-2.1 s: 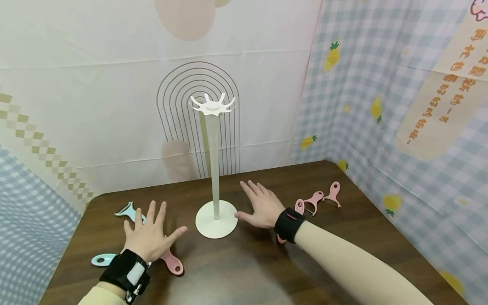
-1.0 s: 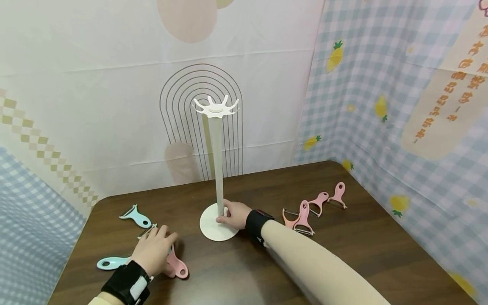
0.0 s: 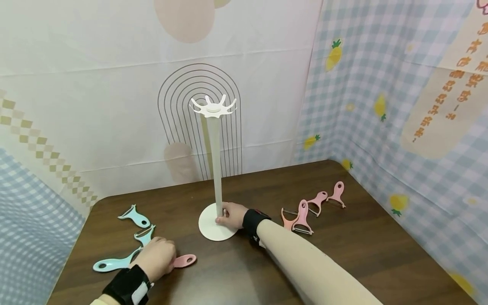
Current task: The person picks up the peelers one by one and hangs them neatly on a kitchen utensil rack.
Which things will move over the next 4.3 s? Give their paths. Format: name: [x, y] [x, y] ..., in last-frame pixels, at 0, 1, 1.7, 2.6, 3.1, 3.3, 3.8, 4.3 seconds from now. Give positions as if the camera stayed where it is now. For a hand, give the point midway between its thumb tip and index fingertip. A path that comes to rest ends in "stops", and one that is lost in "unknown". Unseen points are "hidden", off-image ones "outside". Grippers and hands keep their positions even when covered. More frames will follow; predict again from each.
pink peeler: [181, 261] [182, 235] [182, 202] [173, 195] [169, 147] [176, 131] [186, 106] [190, 102]
left hand: [172, 265] [171, 242] [178, 212] [170, 204] [175, 156] [182, 140] [193, 119] [196, 120]

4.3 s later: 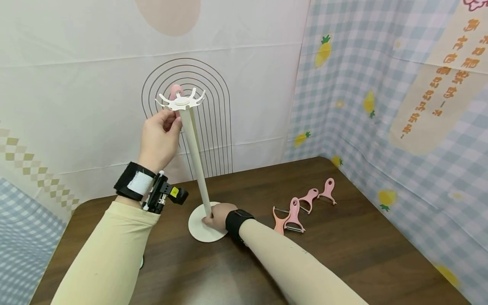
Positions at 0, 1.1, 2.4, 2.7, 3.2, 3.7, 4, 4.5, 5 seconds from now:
pink peeler: [176, 100] [180, 118] stops
light blue peeler: [129, 262] [129, 262] [129, 262] [134, 253] [138, 254] [140, 256] [142, 254] [147, 255] [150, 255]
left hand: [183, 118] [176, 156] [141, 251] [141, 255] [141, 254] [142, 252] [142, 250] [145, 248] [146, 251]

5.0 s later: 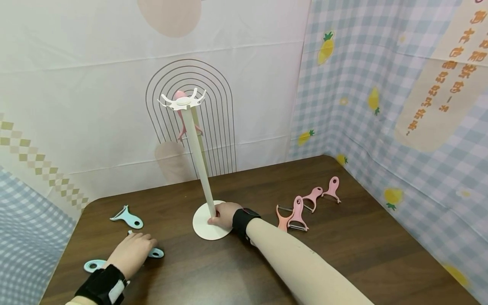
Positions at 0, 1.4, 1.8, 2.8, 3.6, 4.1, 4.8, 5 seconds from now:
light blue peeler: [154, 252] [158, 171] [149, 133] [161, 108] [174, 120] stops
left hand: [152, 249] [162, 173] [155, 132] [167, 107] [165, 142] [149, 194] [132, 215] [133, 217]

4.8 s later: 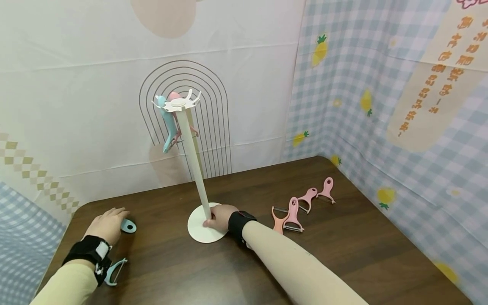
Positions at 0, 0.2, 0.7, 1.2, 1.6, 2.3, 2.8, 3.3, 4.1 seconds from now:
light blue peeler: [127, 225] [128, 226] [126, 228] [126, 230] [129, 230] [137, 227] [139, 225] [143, 210] [144, 163]
left hand: [125, 219] [125, 222] [124, 225] [123, 227] [126, 230] [133, 229] [133, 226] [141, 212] [147, 163]

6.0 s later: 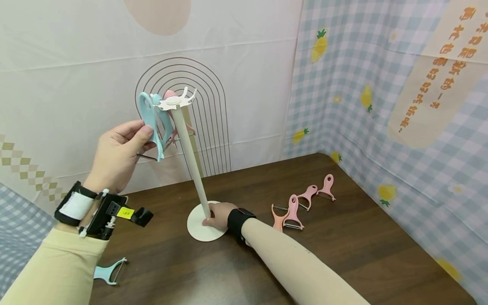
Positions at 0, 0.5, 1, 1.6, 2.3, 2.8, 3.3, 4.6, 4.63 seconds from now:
light blue peeler: [150, 124] [152, 124] [157, 129] [162, 130] stops
light blue peeler: [104, 272] [104, 272] [104, 272] [104, 272] [104, 272] [105, 272] [107, 270] [110, 261] [111, 258]
left hand: [154, 126] [155, 126] [157, 135] [145, 205] [114, 263] [104, 274] [102, 276] [108, 262] [108, 262]

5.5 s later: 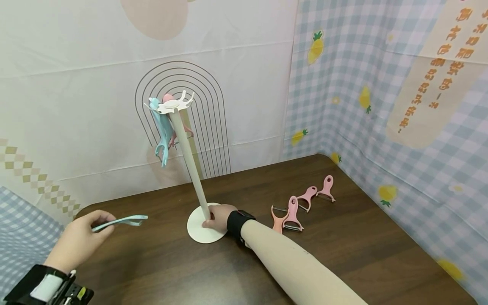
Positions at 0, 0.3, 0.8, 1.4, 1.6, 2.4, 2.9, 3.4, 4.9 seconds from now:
light blue peeler: [120, 221] [118, 206] [122, 174] [126, 149] [133, 147] [158, 135] [160, 134] [162, 139] [172, 140]
left hand: [117, 223] [119, 207] [121, 174] [125, 148] [131, 144] [157, 132] [160, 131] [159, 138] [186, 197]
right hand: [207, 221] [208, 221] [207, 222] [207, 221] [207, 221] [207, 222] [208, 222] [207, 222] [226, 215]

